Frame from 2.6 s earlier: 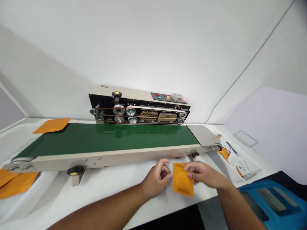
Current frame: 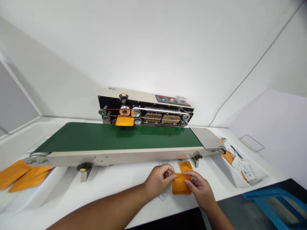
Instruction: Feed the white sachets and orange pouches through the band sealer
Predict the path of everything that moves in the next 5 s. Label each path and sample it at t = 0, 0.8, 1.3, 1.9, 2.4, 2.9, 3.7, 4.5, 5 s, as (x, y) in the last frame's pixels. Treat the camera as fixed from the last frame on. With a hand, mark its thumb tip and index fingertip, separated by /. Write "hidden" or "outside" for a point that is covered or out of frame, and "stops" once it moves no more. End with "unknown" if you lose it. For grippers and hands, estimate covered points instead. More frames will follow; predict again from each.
orange pouch: (182, 184) (178, 165) (199, 124) (185, 123) (171, 120) (176, 126) (189, 124) (170, 124) (170, 124)
left hand: (175, 177)/(175, 176) (177, 173)/(171, 172) (176, 172)/(170, 171) (176, 173)/(169, 173) (177, 176)/(171, 177) (176, 181)/(172, 180) stops
right hand: (186, 180)/(184, 176) (183, 171)/(181, 172) (201, 129)/(202, 127) (189, 125)/(190, 125) (176, 125)/(174, 127) (185, 133)/(180, 132) (196, 130)/(193, 132) (189, 176)/(189, 166) (190, 175)/(187, 169)

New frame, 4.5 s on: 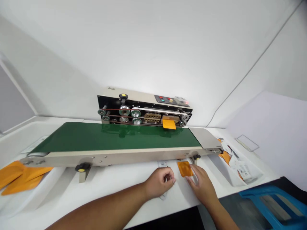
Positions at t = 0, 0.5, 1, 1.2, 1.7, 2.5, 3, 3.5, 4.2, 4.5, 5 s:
orange pouch: (185, 169) (185, 166) (183, 170) (179, 169) (192, 176) (42, 141) stops
white printed sachet: (163, 195) (163, 195) (163, 195) (163, 195) (163, 195) (163, 195) (161, 188) (166, 205) (178, 186) (177, 183) (177, 171)
left hand: (175, 182)/(172, 182) (175, 179)/(172, 181) (176, 176)/(175, 168) (173, 173)/(173, 176) (174, 183)/(175, 184) (174, 183)/(175, 185) outside outside (176, 182)/(179, 177) (174, 177)/(172, 173) (175, 170)/(168, 169)
right hand: (187, 176)/(188, 165) (188, 175)/(185, 169) (193, 168)/(189, 169) (188, 169)/(185, 166) (194, 167)/(196, 166) (194, 134)/(194, 130) (173, 208)/(160, 187) (173, 211)/(163, 203) (179, 181)/(179, 179) (183, 177)/(184, 178) (183, 177)/(183, 169)

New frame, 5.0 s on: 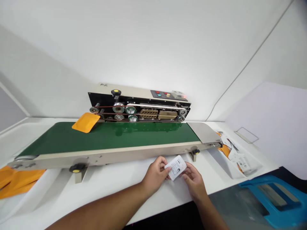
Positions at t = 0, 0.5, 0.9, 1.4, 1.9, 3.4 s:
white printed sachet: (176, 167) (187, 133) (188, 121) (179, 121) stops
white printed sachet: (162, 162) (162, 162) (162, 162) (162, 162) (162, 171) (191, 120)
left hand: (173, 166)/(167, 165) (176, 170)/(170, 169) (176, 173)/(171, 171) (177, 179)/(174, 182) (182, 209)/(179, 226) (175, 180)/(173, 170)
right hand: (182, 173)/(181, 164) (192, 131)/(192, 130) (188, 120)/(190, 120) (199, 129)/(198, 125) (160, 176)/(155, 167) (194, 121)/(196, 121)

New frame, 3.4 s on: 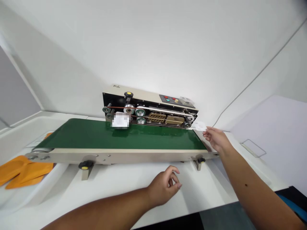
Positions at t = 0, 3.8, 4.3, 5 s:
bunch of white sachets and orange pouches: hidden (233, 160) (228, 151) (232, 145)
left hand: (180, 187)/(178, 176) (178, 188)/(178, 192) stops
right hand: (201, 128)/(203, 128) (228, 151)/(229, 153) (228, 149)/(231, 149) (231, 145)/(237, 145)

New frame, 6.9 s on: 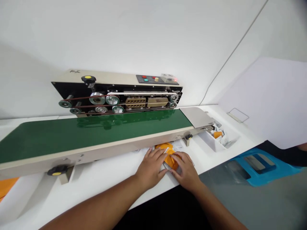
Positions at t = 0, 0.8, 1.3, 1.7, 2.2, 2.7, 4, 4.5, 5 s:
bunch of white sachets and orange pouches: (166, 157) (168, 153) (168, 154) (159, 158) stops
orange pouch: (171, 161) (175, 154) (186, 153) (169, 161) (163, 155) (181, 130) (4, 125) stops
left hand: (167, 170)/(168, 154) (159, 160)/(160, 146) (163, 163)/(165, 150) (167, 159)/(166, 161) (165, 154)/(163, 155) (169, 162)/(166, 159) (168, 167)/(167, 169) (169, 171)/(168, 175) (165, 160)/(163, 152)
right hand: (171, 169)/(170, 157) (173, 162)/(177, 147) (186, 154)/(187, 153) (173, 160)/(172, 157) (174, 158)/(173, 158) (186, 133)/(185, 132) (180, 137)/(178, 134) (171, 155)/(164, 149) (175, 148)/(173, 145)

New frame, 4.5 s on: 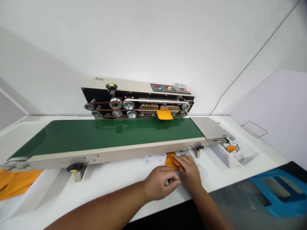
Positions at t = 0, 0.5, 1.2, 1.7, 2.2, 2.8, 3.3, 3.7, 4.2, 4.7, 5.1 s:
orange pouch: (174, 160) (181, 160) (180, 163) (198, 116) (184, 114) stops
orange pouch: hidden (171, 162) (171, 162) (171, 162) (171, 162) (170, 161) (176, 163) (181, 162) (175, 159) (174, 159) (172, 157)
left hand: (180, 182)/(178, 187) (175, 169)/(173, 160) (169, 163)/(174, 157) (174, 172)/(176, 157) (174, 173)/(177, 163) (176, 175)/(178, 178) (170, 164)/(170, 159) (174, 167)/(173, 165) (178, 167)/(177, 169) (179, 169)/(176, 173) (178, 167)/(177, 171)
right hand: (180, 165)/(173, 157) (185, 158)/(183, 154) (193, 161)/(185, 152) (199, 113)/(203, 109) unknown

